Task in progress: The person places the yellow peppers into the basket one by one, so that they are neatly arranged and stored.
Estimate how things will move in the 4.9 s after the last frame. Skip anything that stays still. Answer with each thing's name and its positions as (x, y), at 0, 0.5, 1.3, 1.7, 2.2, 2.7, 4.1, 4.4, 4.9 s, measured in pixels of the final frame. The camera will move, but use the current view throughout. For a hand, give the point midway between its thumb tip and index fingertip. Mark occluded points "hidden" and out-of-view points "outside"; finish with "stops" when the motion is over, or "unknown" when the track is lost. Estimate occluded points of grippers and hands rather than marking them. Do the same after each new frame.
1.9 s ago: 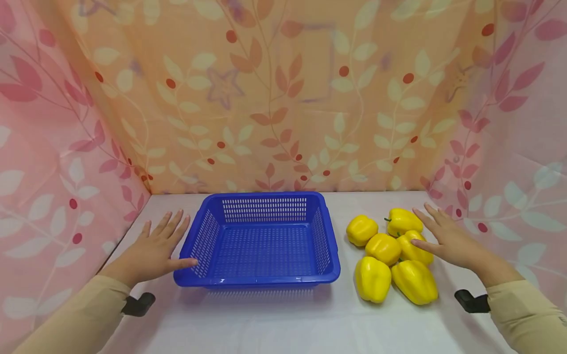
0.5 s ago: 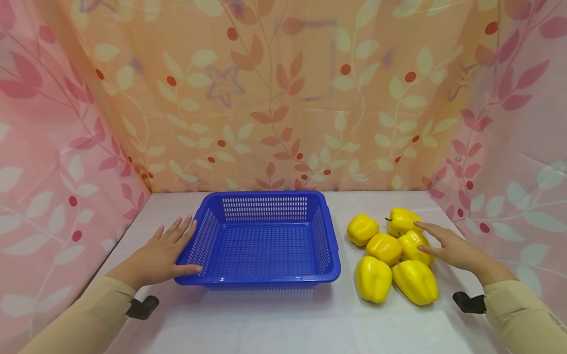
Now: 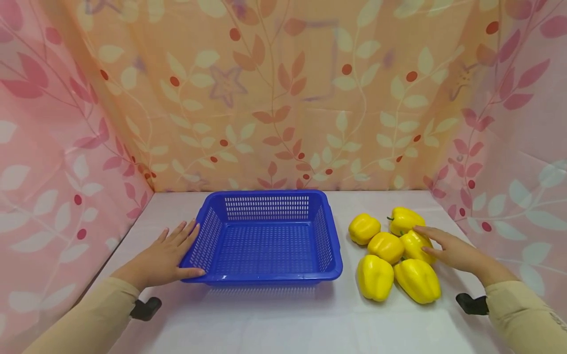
yellow bell pepper: (417, 247) (417, 247) (419, 249) (419, 249) (420, 247) (422, 244) (402, 218) (393, 215) (380, 208)
right hand: (418, 242) (421, 247) (423, 253) (423, 251) (425, 249) (428, 245) (410, 216) (400, 215) (387, 207)

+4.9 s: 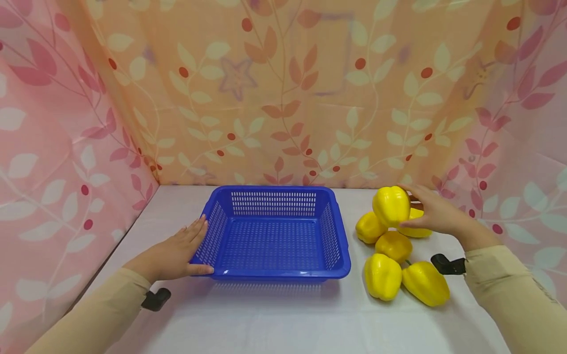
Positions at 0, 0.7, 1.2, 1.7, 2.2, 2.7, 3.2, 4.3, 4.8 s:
yellow bell pepper: (391, 206) (356, 195) (331, 194) (309, 194) (290, 197) (276, 203) (259, 209) (244, 216) (245, 219)
right hand: (398, 206) (363, 193) (335, 191) (312, 192) (291, 196) (277, 203) (260, 208) (244, 215) (246, 218)

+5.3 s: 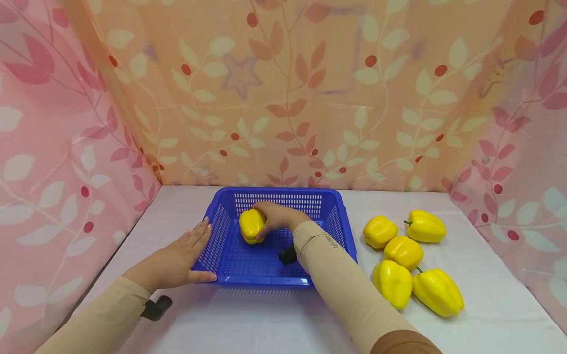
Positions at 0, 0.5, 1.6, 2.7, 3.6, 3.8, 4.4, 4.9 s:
right hand: (251, 223) (253, 226) (252, 223) (256, 210) (281, 196) (287, 197) (317, 199) (358, 203)

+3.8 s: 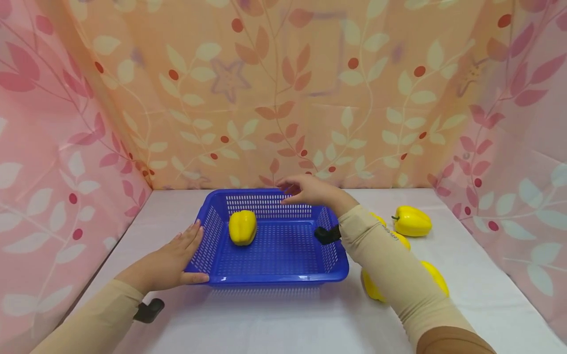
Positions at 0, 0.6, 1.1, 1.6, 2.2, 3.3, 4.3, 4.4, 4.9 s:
yellow bell pepper: (436, 278) (436, 278) (436, 278) (436, 278) (436, 278) (436, 278) (426, 288) (425, 288) (424, 279)
right hand: (277, 197) (306, 198) (346, 200) (374, 210) (398, 228) (424, 257) (428, 278) (429, 279) (429, 273)

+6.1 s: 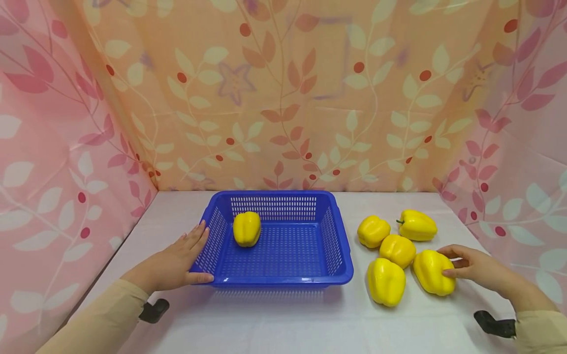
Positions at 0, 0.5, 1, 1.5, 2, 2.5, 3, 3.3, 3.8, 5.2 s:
yellow bell pepper: (434, 272) (434, 274) (434, 274) (434, 273) (434, 271) (436, 271) (442, 260) (445, 252) (442, 246) (399, 218)
right hand: (439, 265) (439, 268) (440, 271) (440, 274) (440, 274) (441, 272) (449, 263) (452, 256) (450, 249) (405, 220)

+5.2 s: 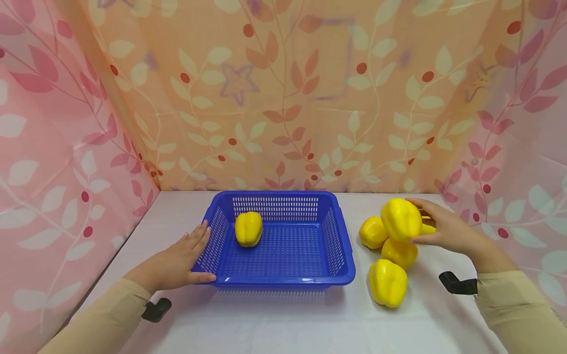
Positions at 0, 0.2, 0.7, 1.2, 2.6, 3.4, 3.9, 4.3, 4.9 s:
yellow bell pepper: (401, 219) (393, 215) (376, 211) (358, 206) (315, 207) (297, 208) (286, 211) (281, 213) (279, 217)
right hand: (407, 221) (400, 218) (382, 211) (360, 206) (315, 207) (296, 210) (287, 212) (282, 215) (280, 217)

